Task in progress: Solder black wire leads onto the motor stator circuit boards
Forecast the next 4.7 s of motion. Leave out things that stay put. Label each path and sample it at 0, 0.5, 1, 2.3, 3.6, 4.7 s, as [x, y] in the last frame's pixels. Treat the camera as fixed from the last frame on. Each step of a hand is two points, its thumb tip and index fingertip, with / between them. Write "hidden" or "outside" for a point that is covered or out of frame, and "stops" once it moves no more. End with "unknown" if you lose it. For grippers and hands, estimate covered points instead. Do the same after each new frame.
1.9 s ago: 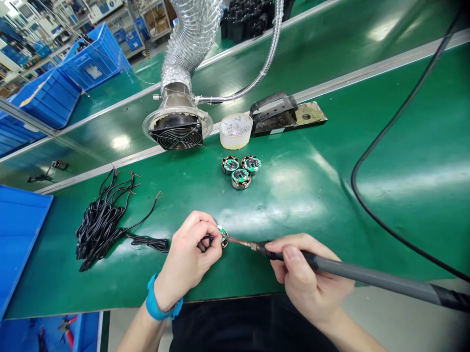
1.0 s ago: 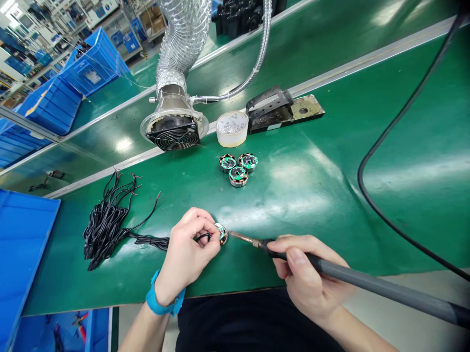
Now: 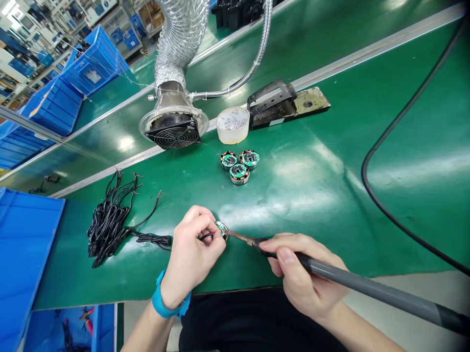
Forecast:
soldering iron: [319, 267] [315, 242] [253, 183] [245, 188] [239, 239] [331, 276]
motor stator with green circuit board: [220, 231] [219, 237] [210, 244] [141, 134] [98, 156] [98, 156]
motor stator with green circuit board: [239, 173] [239, 173] [239, 173] [229, 180] [218, 230] [217, 233]
black wire lead: [155, 240] [141, 251] [124, 260] [108, 141] [72, 159] [72, 159]
black wire lead: hidden hidden hidden hidden [136, 247] [143, 238]
left hand: [215, 235]/[216, 242] [213, 234]/[213, 240] [211, 234]/[215, 239] [147, 134]/[142, 133] [200, 231]/[207, 226] [213, 236]/[215, 239]
right hand: [278, 247]/[264, 247] [272, 214]/[264, 202] [236, 178]/[233, 156] [228, 186]/[231, 166] [219, 235]/[216, 216] [293, 254]/[274, 257]

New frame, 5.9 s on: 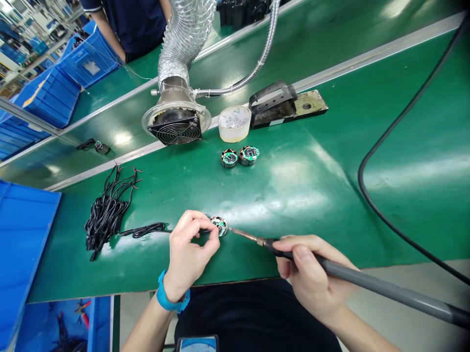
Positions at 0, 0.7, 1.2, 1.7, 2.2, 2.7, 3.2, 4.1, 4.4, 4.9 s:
soldering iron: [327, 266] [322, 262] [319, 259] [316, 257] [324, 260] [315, 256] [324, 251] [259, 168] [259, 167] [261, 172]
motor stator with green circuit board: [218, 226] [219, 226] [219, 227] [220, 228] [221, 228] [221, 228] [222, 230] [214, 228] [209, 217] [176, 193]
black wire lead: [145, 230] [146, 230] [146, 231] [147, 231] [149, 232] [150, 232] [149, 233] [141, 231] [139, 226] [121, 219]
left hand: [214, 229]/[215, 233] [212, 229]/[215, 232] [214, 229]/[216, 232] [213, 231]/[217, 232] [213, 231]/[219, 232] [214, 230]/[218, 232] [214, 230]/[218, 234] [214, 232]/[214, 231] [215, 230]/[207, 226] [195, 209]/[186, 209]
right hand: [291, 244]/[275, 247] [285, 241]/[270, 243] [281, 238]/[267, 241] [277, 238]/[264, 240] [285, 239]/[270, 240] [278, 239]/[265, 241] [287, 230]/[273, 231] [245, 164]/[242, 146] [243, 165]/[243, 146] [242, 169]/[243, 150]

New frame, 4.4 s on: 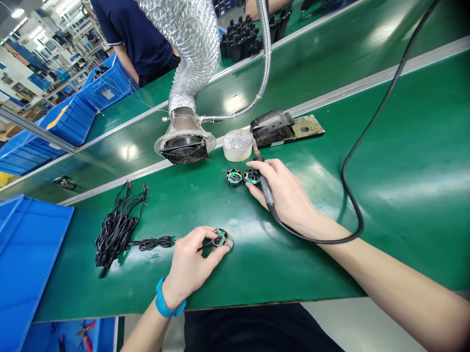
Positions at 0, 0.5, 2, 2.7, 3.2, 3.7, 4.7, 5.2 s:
soldering iron: [265, 186] [267, 191] [265, 201] [258, 259] [287, 271] [293, 274] [248, 251] [255, 249]
motor stator with green circuit board: [220, 238] [191, 214] [102, 184] stops
motor stator with green circuit board: [252, 177] [251, 178] [251, 197] [226, 241] stops
black wire lead: [154, 243] [135, 234] [83, 192] stops
black wire lead: hidden hidden hidden [156, 264] [175, 268] [177, 272] [160, 265] [159, 266]
left hand: [224, 248]/[216, 243] [204, 226]/[195, 226] [151, 213]/[149, 217] [193, 247]/[201, 250] [220, 282]/[228, 284] [246, 273]/[247, 274] [208, 249]/[214, 251] [213, 255]/[212, 257]
right hand: [250, 183]/[249, 166] [249, 187]/[249, 169] [251, 200]/[245, 181] [236, 252]/[228, 232] [254, 263]/[255, 246] [254, 265]/[261, 247] [228, 244]/[231, 225] [230, 251]/[230, 226]

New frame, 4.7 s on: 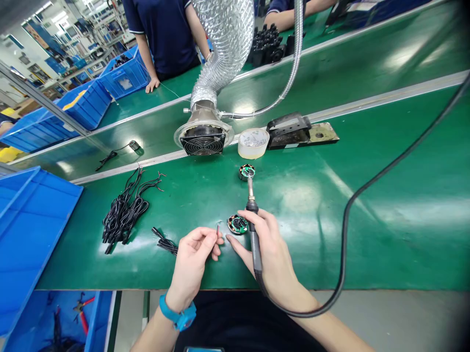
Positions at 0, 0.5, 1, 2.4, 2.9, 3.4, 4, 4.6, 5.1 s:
soldering iron: [255, 240] [261, 238] [265, 238] [336, 259] [343, 266] [338, 264] [346, 269] [337, 262] [331, 263]
black wire lead: [167, 243] [167, 243] [165, 245] [171, 250] [171, 251] [172, 252] [171, 251] [169, 251] hidden
left hand: [217, 233]/[220, 238] [221, 239]/[218, 242] [225, 230]/[223, 237] [233, 225]/[233, 229] stops
right hand: [234, 233]/[241, 213] [236, 239]/[239, 214] [240, 233]/[243, 213] [301, 241]/[288, 241] [307, 244]/[291, 244] [301, 243]/[288, 244] [310, 247]/[293, 245] [302, 242]/[287, 241] [296, 242]/[282, 240]

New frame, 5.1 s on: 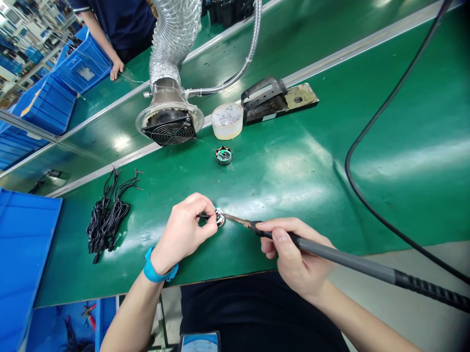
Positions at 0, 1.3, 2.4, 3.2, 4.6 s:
soldering iron: [307, 245] [318, 242] [340, 96] [321, 133] [235, 161]
motor stator with green circuit board: [218, 217] [218, 218] [213, 214] [215, 215] [94, 118]
black wire lead: hidden hidden hidden [152, 252] [55, 142]
left hand: [212, 217]/[212, 221] [211, 216]/[210, 221] [206, 214]/[205, 219] [209, 216]/[209, 219] [105, 119]/[95, 118]
right hand: [273, 227]/[260, 228] [286, 223]/[270, 225] [316, 88]/[299, 87] [298, 113]/[284, 104] [218, 163]/[219, 143]

